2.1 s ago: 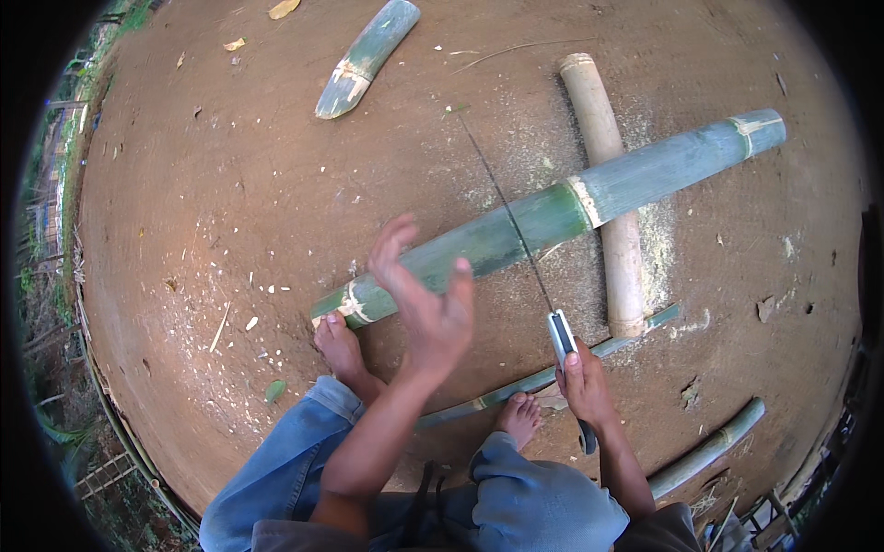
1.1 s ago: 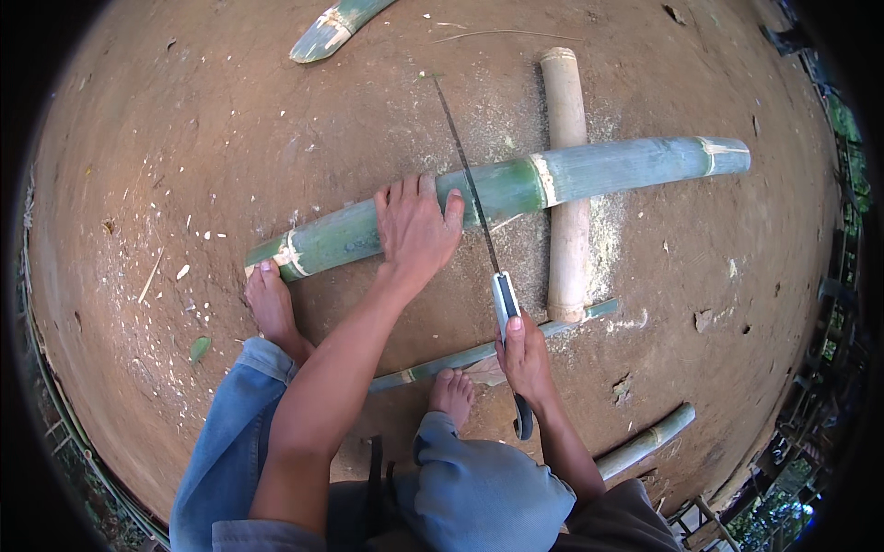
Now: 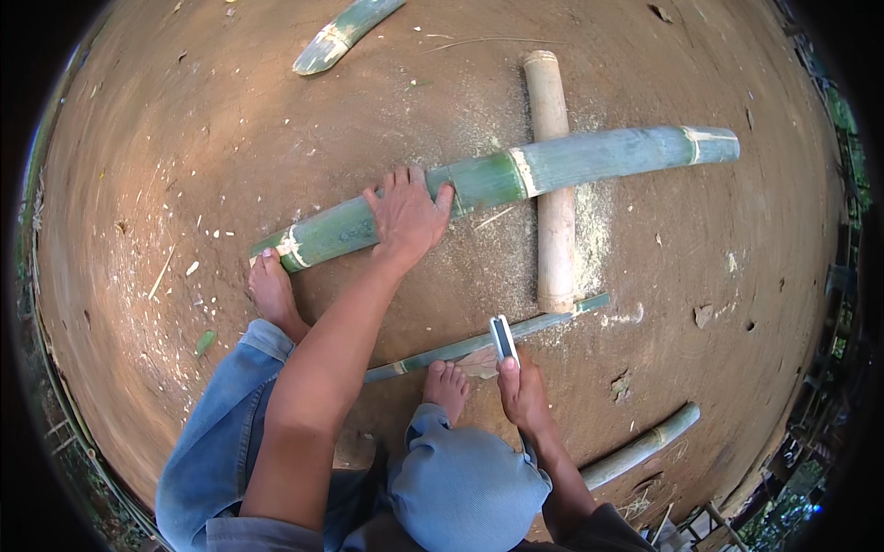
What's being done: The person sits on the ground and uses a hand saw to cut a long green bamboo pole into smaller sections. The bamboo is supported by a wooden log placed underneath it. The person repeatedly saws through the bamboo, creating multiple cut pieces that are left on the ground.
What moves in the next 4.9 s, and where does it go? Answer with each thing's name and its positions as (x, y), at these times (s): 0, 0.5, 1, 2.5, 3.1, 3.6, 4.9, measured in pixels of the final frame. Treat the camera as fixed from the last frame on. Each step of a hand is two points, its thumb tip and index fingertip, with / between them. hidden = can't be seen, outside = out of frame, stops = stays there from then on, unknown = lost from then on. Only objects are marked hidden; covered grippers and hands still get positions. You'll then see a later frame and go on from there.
hand saw with white and dark handle: (497, 317) (488, 268) (478, 236) (508, 325) (483, 213) (489, 276) (472, 209)
left hand: (442, 187)/(415, 177) (448, 193)/(420, 182) (449, 189)/(421, 177) (434, 225)/(419, 179) (440, 227)/(426, 180) (432, 230)/(418, 182) (441, 210)/(421, 168)
right hand: (503, 341)/(496, 350) (498, 311)/(491, 317) (494, 299)/(490, 308) (514, 348)/(507, 358) (492, 278)/(490, 288) (498, 322)/(494, 327) (480, 262)/(480, 278)

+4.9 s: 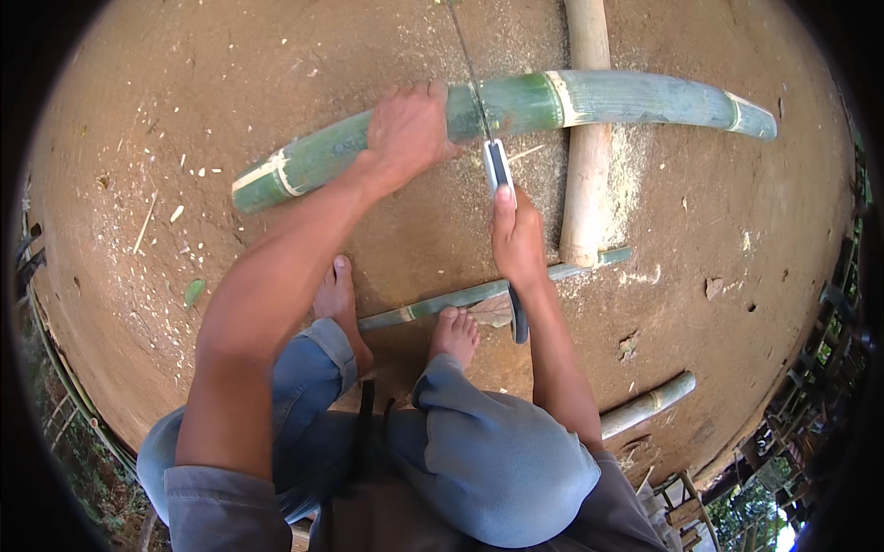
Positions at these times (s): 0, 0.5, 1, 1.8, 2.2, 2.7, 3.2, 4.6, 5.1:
hand saw with white and dark handle: (492, 141) (525, 288) (496, 154) (507, 210) (479, 112) (494, 111) (470, 66) (472, 108) (485, 141)
long thick green bamboo pole: (503, 106) (499, 103) (503, 98) (494, 87) (496, 88) (508, 79) (497, 77) (493, 85) (497, 91)
left hand: (454, 140)/(433, 92) (450, 142)/(426, 91) (450, 147)/(431, 96) (440, 134)/(421, 83) (450, 125)/(429, 69) (448, 124)/(430, 75) (445, 125)/(422, 80) (435, 138)/(415, 87) (439, 140)/(420, 87)
right hand: (501, 201)/(496, 219) (525, 301)/(515, 298) (506, 216)/(502, 231) (513, 246)/(507, 247) (493, 149)/(488, 176) (504, 183)/(502, 199) (486, 114)/(480, 147) (490, 150)/(485, 183) (496, 182)/(498, 197)

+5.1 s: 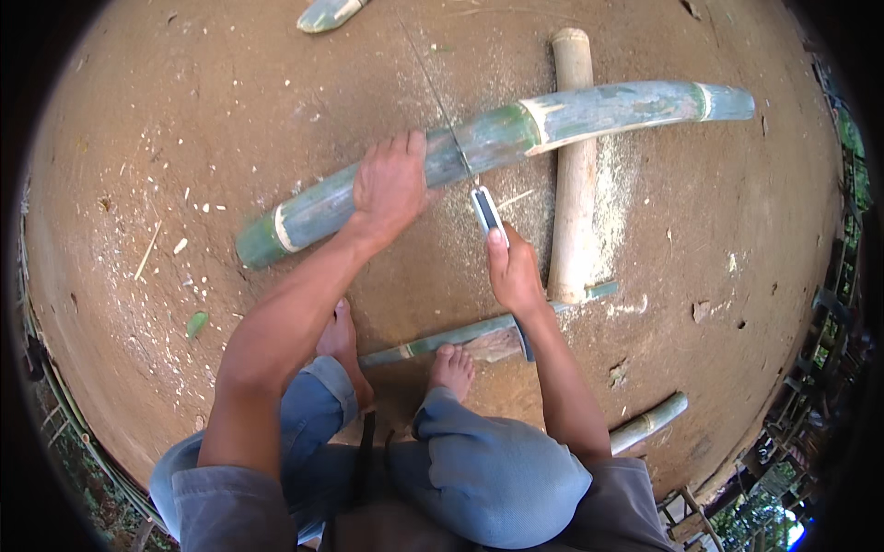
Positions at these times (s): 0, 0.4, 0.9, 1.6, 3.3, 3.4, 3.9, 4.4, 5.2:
hand saw with white and dark handle: (478, 189) (475, 195) (486, 233) (489, 193) (500, 245) (495, 252) (487, 233) (509, 316) (502, 293)
long thick green bamboo pole: (489, 139) (485, 147) (494, 154) (503, 150) (504, 157) (499, 157) (491, 157) (495, 156) (493, 165)
left hand: (434, 187)/(417, 136) (420, 203)/(405, 150) (436, 194)/(425, 142) (438, 188)/(424, 141) (448, 194)/(435, 135) (446, 194)/(431, 136) (441, 201)/(424, 155) stops
right hand: (489, 229)/(490, 241) (488, 238)/(484, 256) (492, 285)/(485, 295) (490, 260)/(484, 263) (507, 292)/(494, 310) (504, 302)/(493, 320) (499, 280)/(489, 298) (499, 302)/(492, 298) (512, 321)/(498, 319)

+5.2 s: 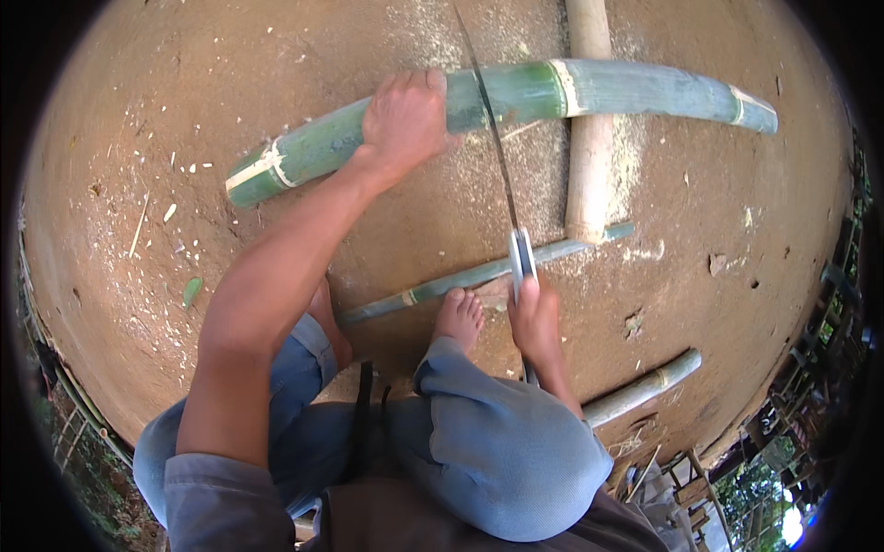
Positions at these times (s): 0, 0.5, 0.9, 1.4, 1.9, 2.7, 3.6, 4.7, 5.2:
hand saw with white and dark handle: (518, 230) (534, 192) (513, 225) (508, 243) (523, 300) (505, 265) (506, 184) (475, 77) (496, 172)
long thick green bamboo pole: (506, 94) (514, 112) (515, 115) (509, 111) (521, 112) (495, 103) (508, 74) (497, 62) (500, 53)
left hand: (448, 131)/(431, 81) (458, 150)/(446, 87) (450, 151)/(436, 103) (447, 157)/(437, 101) (446, 149)/(434, 100) (438, 141)/(415, 92) (444, 113)/(425, 57) (440, 114)/(422, 62) (447, 100)/(425, 54)
right hand: (529, 261)/(513, 261) (551, 242)/(527, 268) (523, 276)/(510, 294) (513, 283)/(508, 286) (518, 321)/(510, 317) (505, 289)/(502, 290) (519, 232)/(503, 251) (490, 127)/(478, 161) (499, 216)/(496, 227)

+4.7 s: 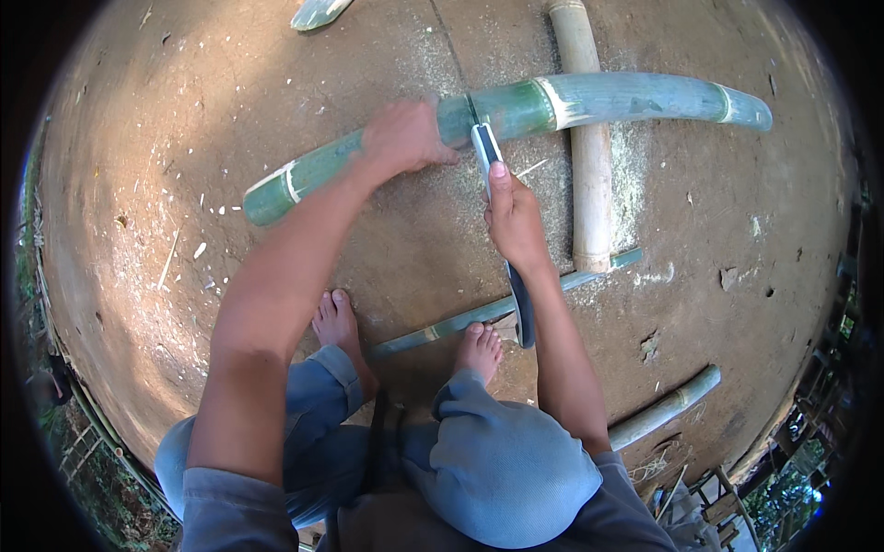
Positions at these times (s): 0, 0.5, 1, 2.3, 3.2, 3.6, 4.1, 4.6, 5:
hand saw with white and dark handle: (479, 126) (505, 214) (493, 215) (543, 215) (536, 233) (532, 226) (534, 205) stops
left hand: (450, 163)/(430, 113) (456, 149)/(432, 104) (248, 376)/(249, 344) (344, 347)/(337, 332) (298, 336)/(298, 327) (285, 269)/(284, 253) (299, 292)/(277, 240) (333, 368)/(337, 329) (237, 283)/(244, 222)
right hand: (495, 173)/(488, 205) (510, 255)/(508, 265) (498, 252)/(498, 256) (553, 253)/(531, 265) (539, 275)/(525, 282) (538, 267)/(524, 276) (543, 244)/(528, 261) (549, 232)/(535, 247) (544, 236)/(532, 253)

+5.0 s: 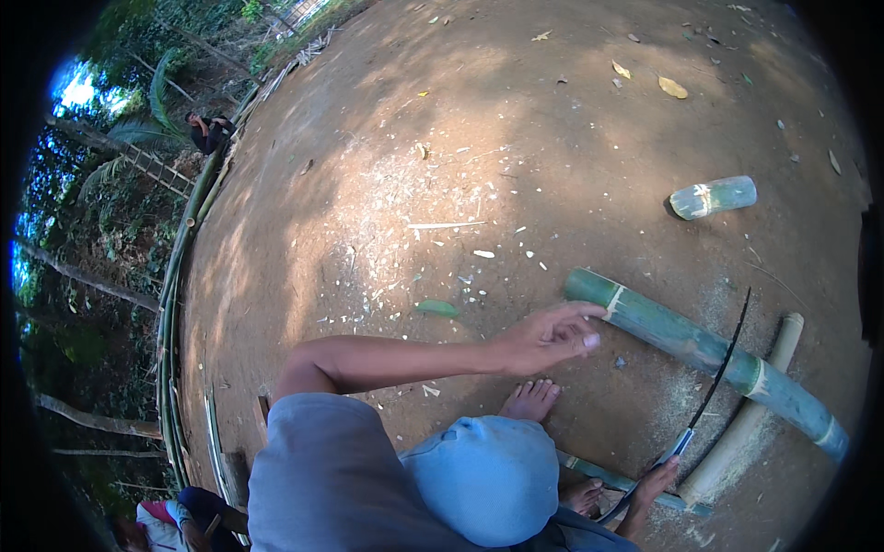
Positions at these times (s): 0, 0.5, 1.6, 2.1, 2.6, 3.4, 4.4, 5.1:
hand saw with white and dark handle: (689, 429) (680, 425) (667, 454) (717, 360) (672, 444) (661, 469) (687, 426) (674, 457)
long thick green bamboo pole: (731, 366) (731, 366) (724, 352) (734, 355) (724, 346) (727, 348) (718, 374) (717, 374)
left hand: (592, 341)/(604, 309) (621, 297)/(625, 244) (685, 357)/(691, 316) (695, 360)/(701, 322) (684, 357)/(687, 324) (690, 351)/(698, 315) (670, 376)/(690, 332) (668, 381)/(685, 342)
right hand: (677, 456)/(658, 463) (666, 451)/(649, 458) (659, 477)/(641, 483) (702, 392)/(690, 399) (659, 471)/(640, 477) (653, 482)/(644, 479) (673, 456)/(655, 466) (656, 481)/(649, 483)

